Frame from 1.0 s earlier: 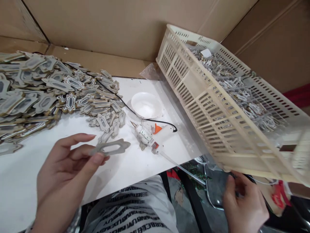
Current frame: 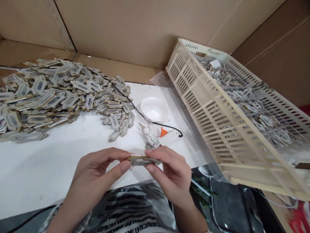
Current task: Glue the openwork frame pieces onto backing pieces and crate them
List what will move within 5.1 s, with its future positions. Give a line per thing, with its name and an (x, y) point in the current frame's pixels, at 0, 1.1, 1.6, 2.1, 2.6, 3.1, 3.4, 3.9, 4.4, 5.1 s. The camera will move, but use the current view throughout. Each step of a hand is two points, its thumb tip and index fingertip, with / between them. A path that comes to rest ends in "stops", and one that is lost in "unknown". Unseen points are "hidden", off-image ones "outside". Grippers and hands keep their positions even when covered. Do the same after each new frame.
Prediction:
grey openwork frame piece: (143, 161) (145, 157) (142, 159) (138, 157) (138, 167) (141, 171) (143, 171) (144, 171) (145, 169) (149, 162)
left hand: (130, 158)/(131, 158) (96, 147)/(100, 164) unknown
right hand: (144, 167)/(143, 153) (138, 163)/(140, 155) (135, 165)/(138, 156) (131, 166)/(134, 154) (133, 172)/(131, 164) (137, 177)/(136, 170) (139, 176)/(138, 169) (140, 178)/(140, 163) (141, 177)/(142, 162) (147, 168)/(150, 156)

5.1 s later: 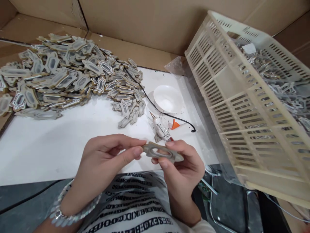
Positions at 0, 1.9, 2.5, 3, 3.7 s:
grey openwork frame piece: (162, 153) (163, 147) (166, 147) (165, 154) (163, 171)
left hand: (142, 146)/(145, 145) (72, 130)/(60, 111) (88, 127)/(68, 114) (116, 138)/(119, 129) (143, 160)/(151, 168)
right hand: (160, 159)/(164, 147) (167, 150)/(168, 140) (170, 149)/(171, 139) (163, 159)/(172, 147) (155, 175)/(162, 165)

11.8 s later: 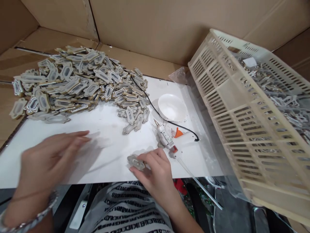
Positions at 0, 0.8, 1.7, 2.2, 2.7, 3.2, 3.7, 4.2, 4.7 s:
grey openwork frame piece: (138, 162) (146, 158) (141, 154) (145, 152) (147, 154) (147, 154) (144, 152) (147, 153) (144, 159)
right hand: (132, 165)/(137, 163) (137, 163)/(144, 165) (144, 170)/(140, 165) (144, 169)/(138, 164) (148, 171)/(139, 165) (148, 172)/(139, 167) (149, 171)/(141, 168) (153, 164)/(145, 163) (176, 161)/(168, 155)

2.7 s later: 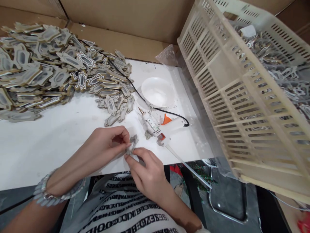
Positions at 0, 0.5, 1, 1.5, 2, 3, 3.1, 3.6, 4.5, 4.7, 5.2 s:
grey openwork frame piece: (131, 146) (131, 146) (129, 144) (132, 145) (129, 151) (92, 126) (93, 120) (100, 72) (110, 93) stops
white hot glue gun with orange trigger: (154, 126) (154, 126) (154, 126) (154, 126) (154, 126) (164, 121) (168, 113) (181, 76) (162, 120) stops
left hand: (128, 145)/(126, 148) (127, 142)/(130, 146) (129, 142)/(129, 136) (131, 144)/(132, 143) (128, 150)/(125, 156) (101, 130)/(95, 129) (99, 122)/(95, 122) (105, 75)/(96, 77) (113, 93)/(108, 101) stops
right hand: (133, 162)/(123, 157) (133, 163)/(124, 159) (134, 163)/(125, 160) (138, 155)/(129, 155) (158, 150)/(150, 145) (168, 125)/(161, 113) (170, 122)/(164, 112) (162, 97)/(158, 91) (148, 127)/(152, 126) (146, 127)/(150, 127) (149, 126)/(153, 128)

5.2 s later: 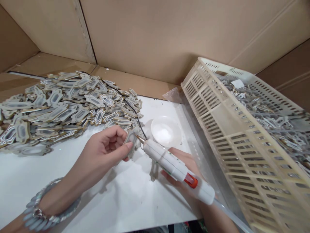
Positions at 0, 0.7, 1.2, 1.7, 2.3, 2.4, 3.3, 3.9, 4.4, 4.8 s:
grey openwork frame piece: (131, 142) (132, 141) (132, 142) (135, 143) (128, 136) (129, 136) (130, 136) (129, 135) (128, 134) (124, 129)
white hot glue gun with orange trigger: (173, 166) (174, 165) (177, 163) (171, 169) (165, 175) (164, 176) (164, 173) (165, 173) (165, 173) (170, 152)
left hand: (135, 143)/(127, 149) (136, 143)/(128, 148) (135, 144)/(127, 148) (136, 144)/(131, 148) (129, 134)/(127, 133) (130, 135)/(128, 133) (130, 135)/(128, 138) (130, 134)/(126, 141) (129, 133)/(125, 137) (123, 127)/(122, 127)

